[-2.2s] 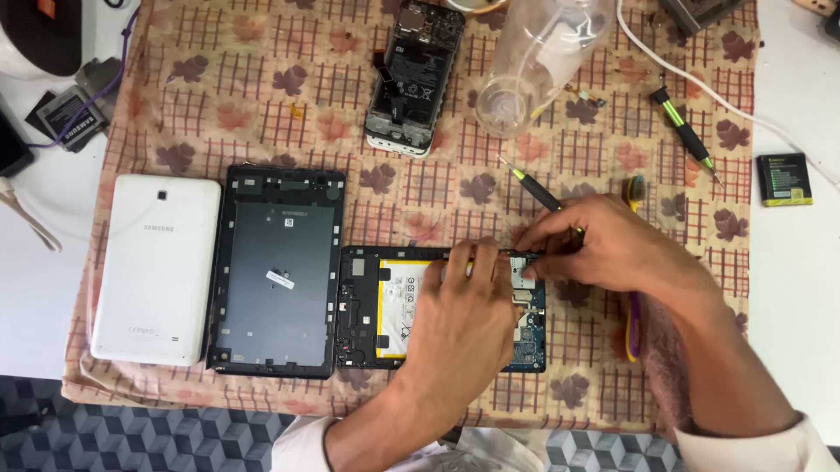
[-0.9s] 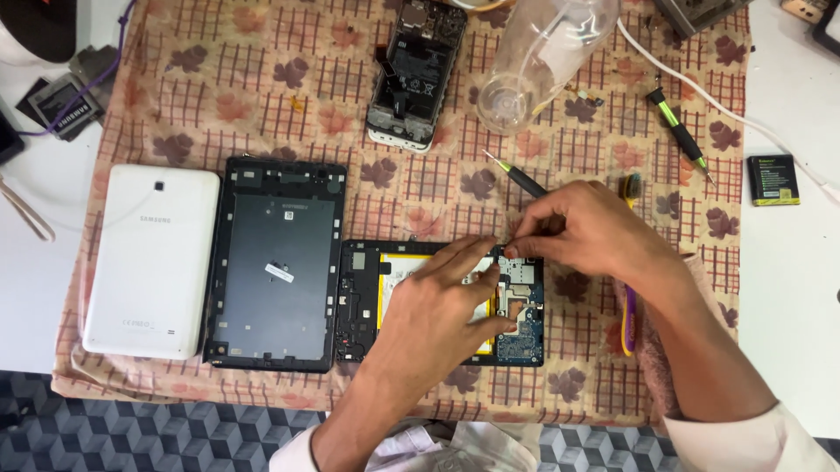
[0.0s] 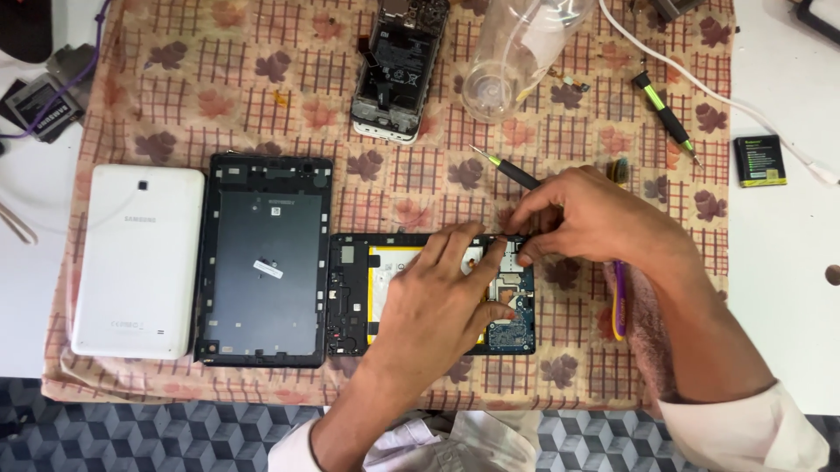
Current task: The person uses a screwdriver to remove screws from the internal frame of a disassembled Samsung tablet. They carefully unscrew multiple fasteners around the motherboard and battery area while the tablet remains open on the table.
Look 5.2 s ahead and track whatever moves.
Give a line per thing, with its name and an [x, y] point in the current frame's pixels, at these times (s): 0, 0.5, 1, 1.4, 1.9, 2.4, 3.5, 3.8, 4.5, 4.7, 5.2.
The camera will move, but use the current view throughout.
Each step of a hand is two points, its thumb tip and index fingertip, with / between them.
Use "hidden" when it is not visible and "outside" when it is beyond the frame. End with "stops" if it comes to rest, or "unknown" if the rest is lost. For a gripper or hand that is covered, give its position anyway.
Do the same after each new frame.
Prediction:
left hand: [512, 316]/[503, 243] [517, 279]/[509, 238] [517, 262]/[508, 239] [514, 261]/[507, 238] [500, 289]/[510, 243] [494, 249]/[491, 233] [492, 235]/[492, 226] [484, 227]/[489, 217] [484, 247]/[484, 228] [482, 236]/[488, 222] [488, 299]/[496, 228]
right hand: [520, 261]/[514, 233] [528, 258]/[510, 227] [535, 244]/[515, 226] [528, 253]/[519, 239] [533, 254]/[528, 247] [517, 268]/[525, 249] [507, 245]/[514, 231] [501, 242]/[516, 237] [503, 269]/[514, 237] [501, 269]/[524, 248] [506, 261]/[523, 244]

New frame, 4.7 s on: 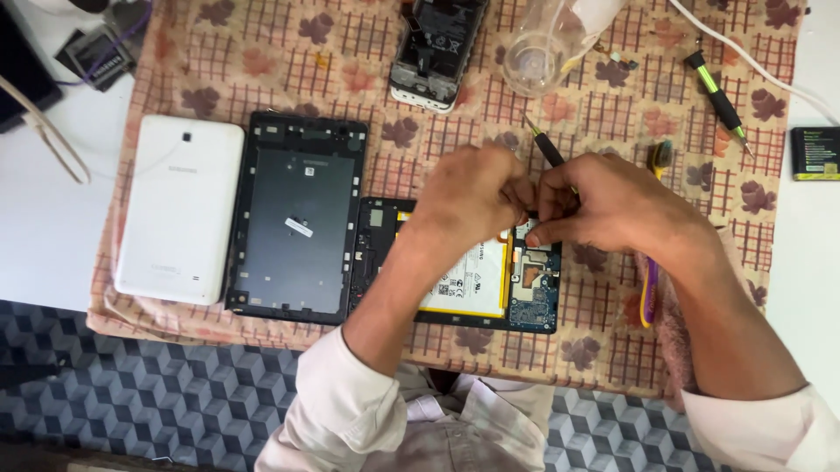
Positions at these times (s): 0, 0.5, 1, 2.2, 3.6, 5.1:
green and black precision screwdriver: [550, 152] [557, 151] [563, 159] [307, 176] [349, 157] [554, 165]
left hand: [513, 212]/[521, 198] [515, 275]/[529, 203] [510, 280]/[523, 210] [528, 310]/[507, 264] [514, 304]/[507, 275] [516, 297]/[509, 269]
right hand: [530, 248]/[555, 229] [536, 240]/[555, 224] [546, 249]/[543, 226] [312, 191]/[314, 137] [345, 164]/[371, 114] [549, 170]/[591, 130]

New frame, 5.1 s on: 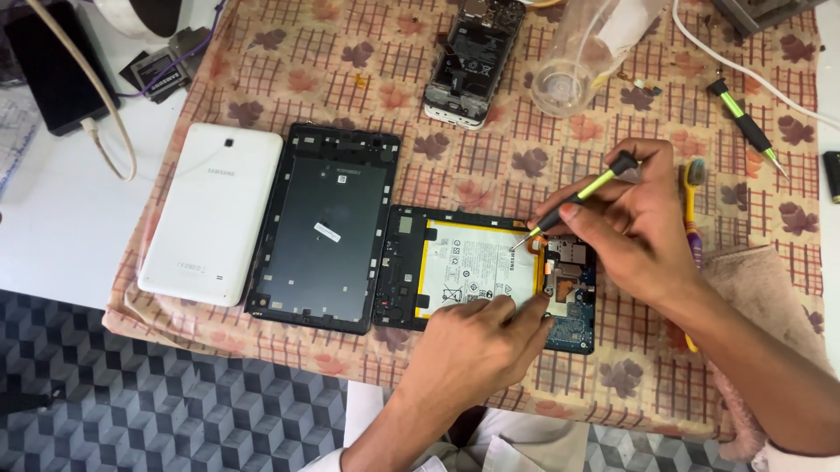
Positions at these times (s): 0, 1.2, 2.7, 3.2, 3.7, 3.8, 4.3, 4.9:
green and black precision screwdriver: [577, 198] [591, 192] [607, 194] [615, 189] [620, 181] [623, 181] [633, 203] [634, 193]
left hand: [543, 331]/[535, 301] [536, 331]/[526, 303] [529, 332]/[523, 313] [532, 336]/[527, 305] [535, 345]/[529, 312] [541, 350]/[535, 319] [522, 395]/[533, 378] [498, 414]/[507, 393]
right hand: [573, 202]/[612, 166] [601, 184]/[614, 148] [608, 191]/[623, 147] [617, 185]/[629, 139] [619, 185]/[629, 137] [621, 187]/[638, 141] [627, 209]/[637, 158] [629, 196]/[644, 153]

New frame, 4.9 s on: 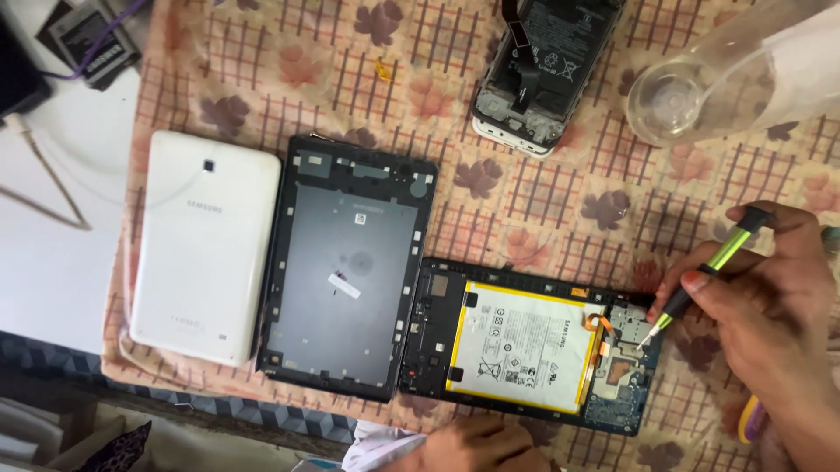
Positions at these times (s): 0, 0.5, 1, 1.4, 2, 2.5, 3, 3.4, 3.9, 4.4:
green and black precision screwdriver: [703, 275] [694, 261] [680, 262] [682, 267] [681, 263] [681, 267] [670, 265] [667, 264] [676, 264] [675, 264]
left hand: outside/[524, 460] [588, 463]/outside [574, 459]/outside [571, 463]/outside outside [589, 424]/[505, 325] [618, 423]/[573, 314] [606, 407]/[577, 326] [624, 402]/[594, 311] [611, 388]/[603, 310]
right hand: [696, 277]/[733, 226] [688, 262]/[727, 205] [677, 265]/[714, 213] [675, 267]/[715, 217] [676, 266]/[717, 220] [673, 269]/[713, 219] [664, 267]/[706, 214] [663, 266]/[708, 213] [665, 270]/[714, 215] [667, 267]/[713, 207]

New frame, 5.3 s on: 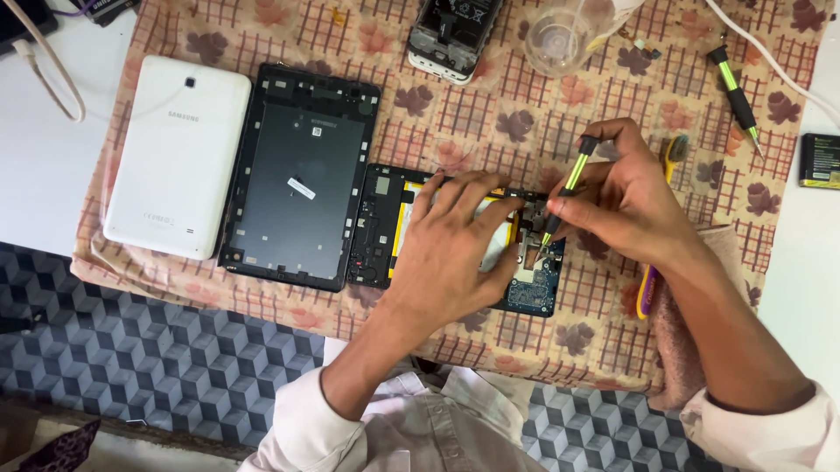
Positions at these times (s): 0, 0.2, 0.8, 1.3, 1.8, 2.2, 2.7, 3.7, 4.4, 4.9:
green and black precision screwdriver: [566, 194] [565, 194] [566, 193] [593, 188] [573, 175] [608, 139] [623, 129] [648, 126] [586, 206] [586, 209]
left hand: [512, 252]/[514, 201] [505, 252]/[523, 208] [519, 244]/[518, 216] [505, 232]/[523, 209] [519, 248]/[507, 215] [507, 244]/[516, 194] [535, 225]/[517, 201] [524, 185]/[532, 147] [503, 257]/[533, 186] [512, 264]/[532, 201]
right hand: [559, 205]/[579, 142] [562, 198]/[586, 140] [561, 197]/[590, 137] [585, 184]/[611, 138] [572, 181]/[601, 116] [610, 133]/[670, 91] [623, 129]/[691, 105] [639, 127]/[722, 84] [581, 217]/[605, 197] [590, 214]/[623, 203]

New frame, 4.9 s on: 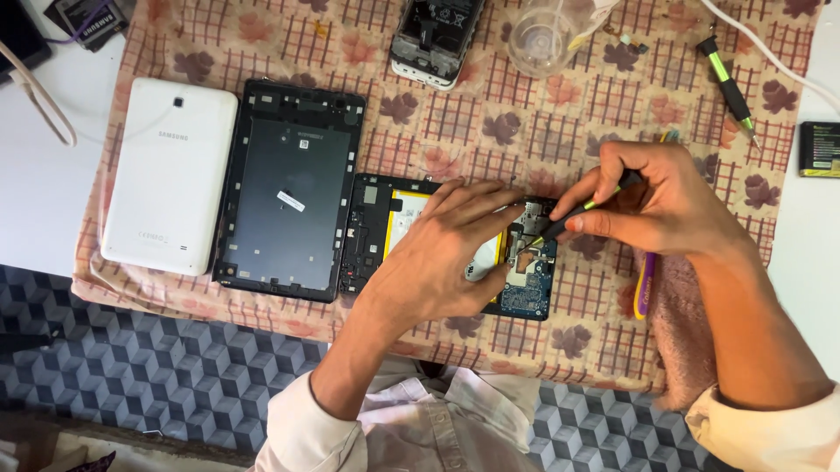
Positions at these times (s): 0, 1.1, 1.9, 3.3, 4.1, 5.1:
green and black precision screwdriver: [576, 212] [602, 135] [587, 136] [541, 172] [535, 167] [582, 175]
left hand: [503, 270]/[521, 207] [533, 273]/[518, 186] [530, 277]/[516, 186] [527, 279]/[499, 182] [521, 280]/[493, 189] [480, 233]/[499, 186]
right hand: [581, 217]/[613, 206] [595, 137]/[648, 83] [581, 140]/[623, 77] [535, 190]/[546, 145] [528, 185]/[543, 130] [569, 205]/[588, 184]

